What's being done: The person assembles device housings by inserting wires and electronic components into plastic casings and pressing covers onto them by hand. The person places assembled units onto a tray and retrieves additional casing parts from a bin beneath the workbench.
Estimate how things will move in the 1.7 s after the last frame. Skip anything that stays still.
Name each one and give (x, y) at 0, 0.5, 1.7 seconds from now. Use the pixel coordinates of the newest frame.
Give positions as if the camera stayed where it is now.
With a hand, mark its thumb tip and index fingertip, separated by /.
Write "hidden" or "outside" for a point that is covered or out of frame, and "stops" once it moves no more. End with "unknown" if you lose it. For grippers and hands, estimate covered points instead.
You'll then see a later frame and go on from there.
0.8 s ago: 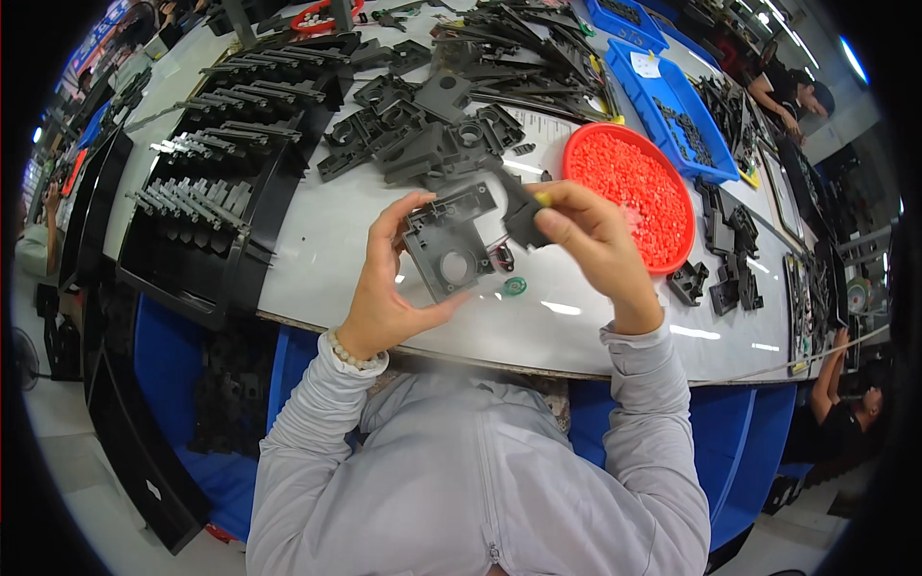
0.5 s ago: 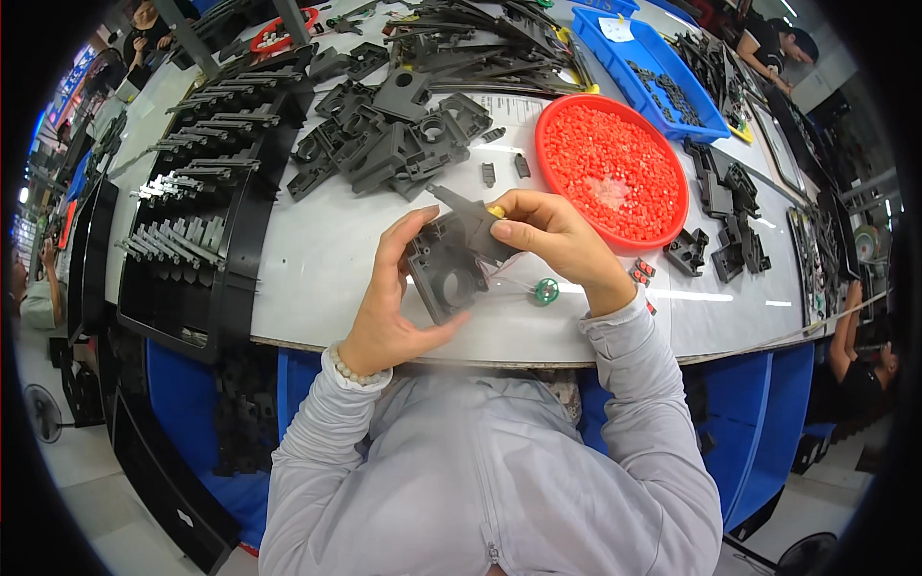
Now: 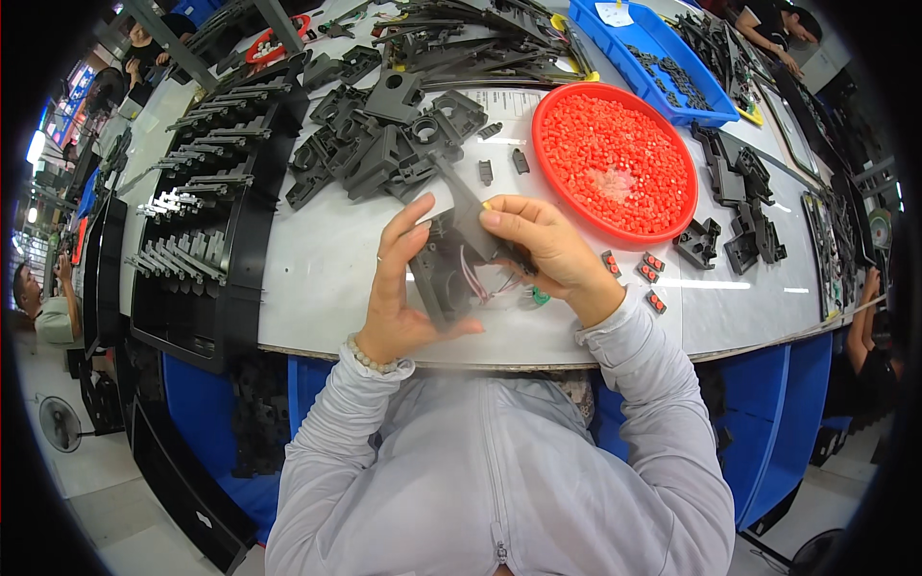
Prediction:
dark gray plastic casing with wired green speaker: (445, 274) (397, 255) (444, 259)
flat gray tapered plastic piece with yellow tip: (470, 216) (473, 220) (438, 263)
left hand: (484, 324)/(422, 219) (352, 253)/(420, 212) (475, 288)/(459, 241)
right hand: (488, 210)/(468, 221) (498, 225)/(489, 216) (477, 280)/(471, 252)

